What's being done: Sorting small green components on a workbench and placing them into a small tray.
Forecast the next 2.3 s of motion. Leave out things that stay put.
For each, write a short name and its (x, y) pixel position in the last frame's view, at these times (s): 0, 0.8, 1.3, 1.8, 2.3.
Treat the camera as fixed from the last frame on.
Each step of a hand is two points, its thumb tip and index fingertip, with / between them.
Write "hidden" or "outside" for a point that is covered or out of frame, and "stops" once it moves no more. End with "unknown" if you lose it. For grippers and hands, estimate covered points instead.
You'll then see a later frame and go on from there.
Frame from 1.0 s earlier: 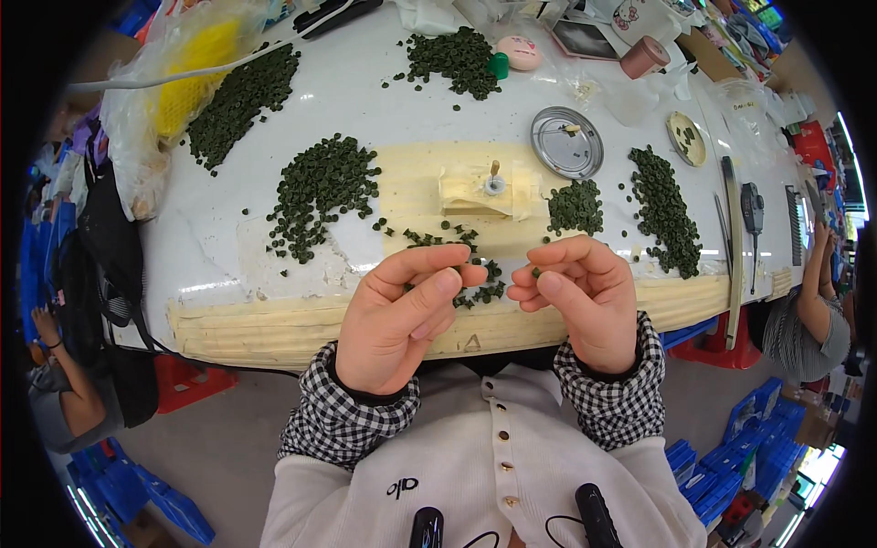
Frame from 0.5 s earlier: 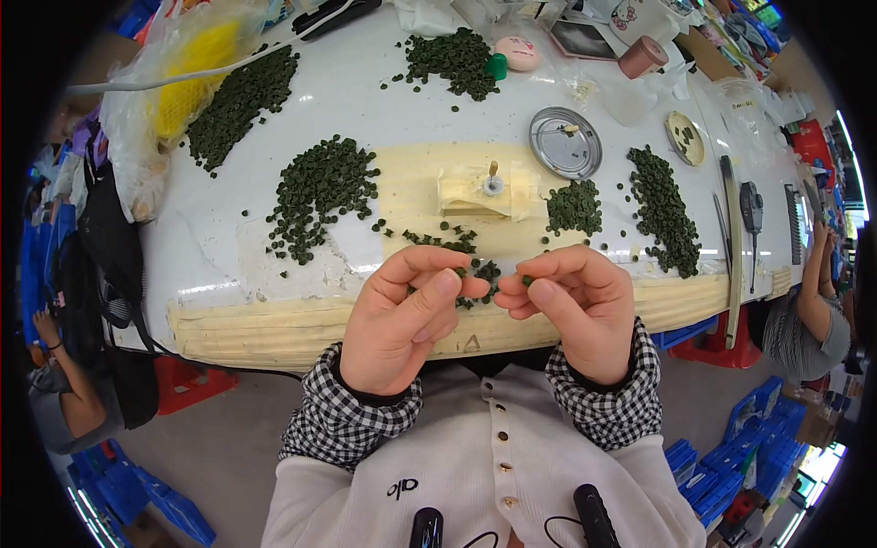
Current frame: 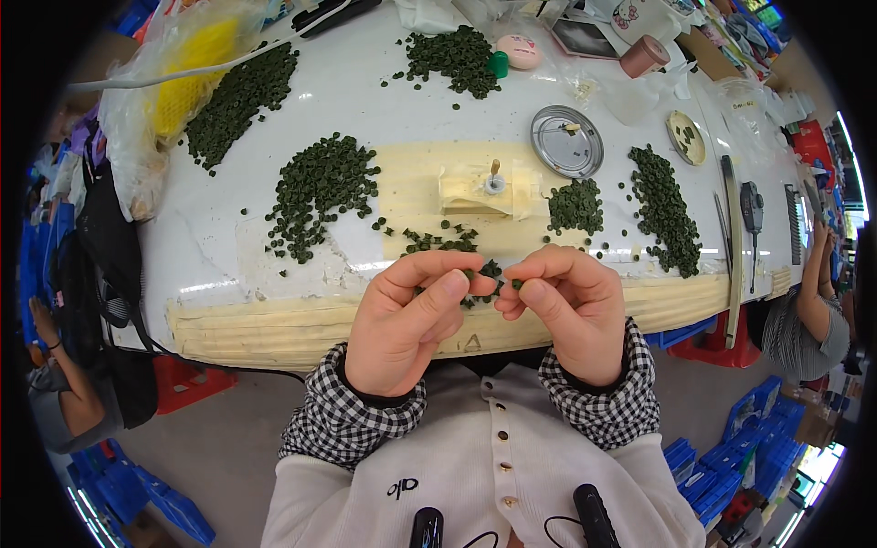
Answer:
small dark green component: (469, 274) (489, 287) (491, 291) (484, 274) (484, 276)
small dark green component: (517, 284) (505, 284) (498, 294) (489, 278) (488, 278)
left hand: (451, 279)/(472, 255) (478, 300)/(480, 272) (482, 304)/(476, 285) (473, 289)/(470, 268) (471, 286)/(472, 266)
right hand: (526, 288)/(507, 272) (507, 296)/(504, 271) (504, 300)/(500, 274) (502, 302)/(497, 268) (497, 304)/(491, 272)

